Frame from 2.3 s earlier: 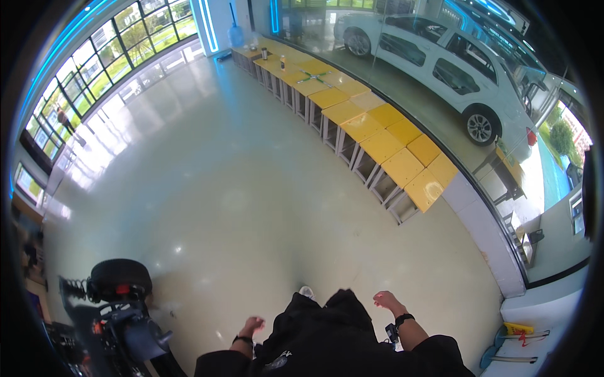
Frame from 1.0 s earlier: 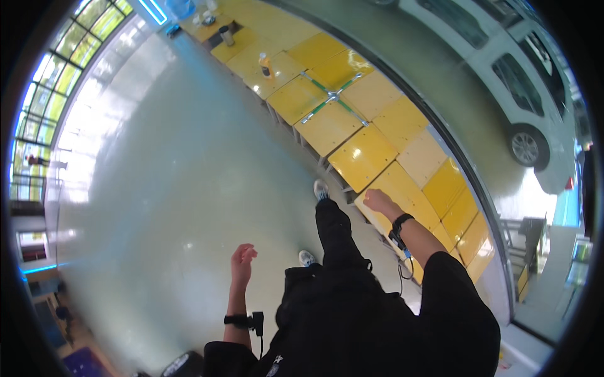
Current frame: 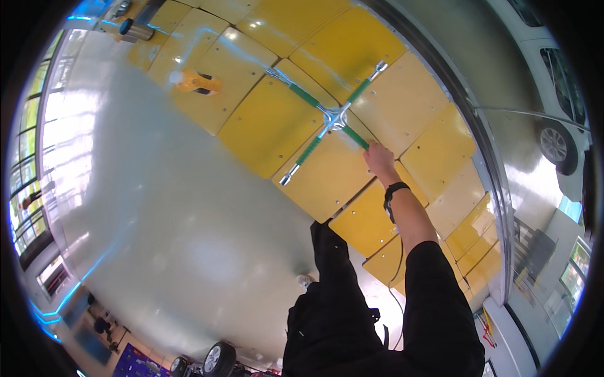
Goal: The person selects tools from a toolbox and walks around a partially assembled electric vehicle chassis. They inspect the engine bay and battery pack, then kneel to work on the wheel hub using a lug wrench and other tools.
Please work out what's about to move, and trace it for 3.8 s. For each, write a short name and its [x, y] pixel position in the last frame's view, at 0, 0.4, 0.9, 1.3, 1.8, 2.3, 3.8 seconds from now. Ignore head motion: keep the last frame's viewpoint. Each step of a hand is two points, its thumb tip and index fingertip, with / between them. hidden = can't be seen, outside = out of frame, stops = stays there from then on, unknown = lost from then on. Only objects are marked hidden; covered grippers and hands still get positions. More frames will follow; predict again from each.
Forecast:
green-handled cross lug wrench: [335, 119] [327, 153] [306, 355] outside outside outside outside
left hand: [261, 369]/[264, 368] [291, 370]/[295, 366] [334, 352]/[331, 348] outside outside/[355, 374] [364, 375]/[366, 372] outside
right hand: [368, 151]/[372, 148] [372, 176]/[380, 176] [341, 339]/[345, 331] outside outside outside outside

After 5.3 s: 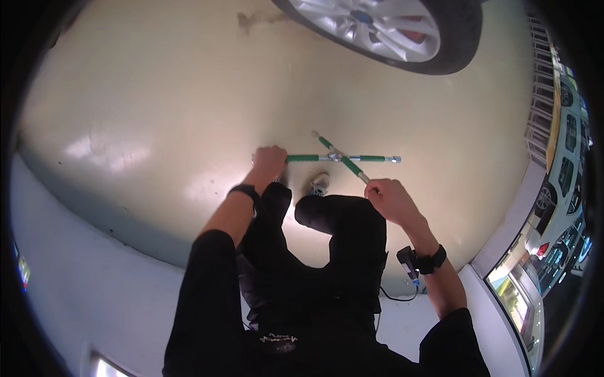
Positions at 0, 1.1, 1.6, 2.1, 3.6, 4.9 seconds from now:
green-handled cross lug wrench: [336, 156] [347, 135] [341, 133] [337, 139] [340, 139] [382, 131]
left hand: [283, 162]/[275, 158] [263, 98]/[261, 93] [261, 89]/[256, 86] [256, 98]/[252, 99] [251, 100]/[246, 100] [291, 65]/[285, 63]
right hand: [369, 186]/[370, 189] [385, 140]/[383, 151] [379, 137]/[374, 143] [360, 144]/[361, 150] [368, 154]/[366, 157] [425, 188]/[422, 170]

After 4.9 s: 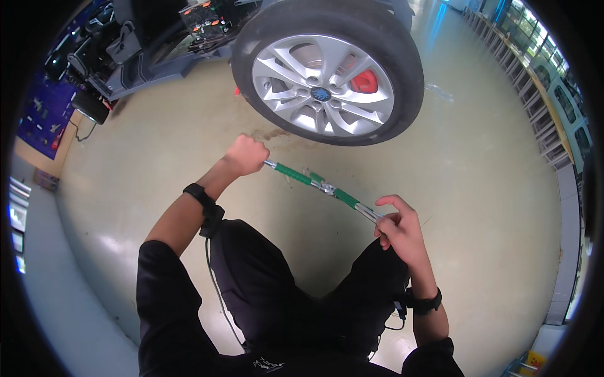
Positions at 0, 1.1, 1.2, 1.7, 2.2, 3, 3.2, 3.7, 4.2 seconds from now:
green-handled cross lug wrench: [327, 188] [298, 175] [299, 178] [301, 178] [289, 181] [251, 140] [258, 134] [258, 134] [282, 154]
left hand: [256, 161]/[253, 161] [238, 164]/[238, 160] [246, 167]/[243, 162] [237, 174]/[230, 169] [229, 196]/[218, 193] [216, 208]/[207, 217] [230, 206]/[219, 216] [245, 212]/[233, 222] [258, 223]/[257, 235]
right hand: [382, 221]/[376, 208] [310, 259]/[311, 255] [293, 266]/[297, 262] [263, 274]/[268, 272] [282, 271]/[287, 264] [316, 175]/[314, 170] [325, 157]/[322, 152] [289, 103]/[281, 99] [241, 222]/[261, 219]

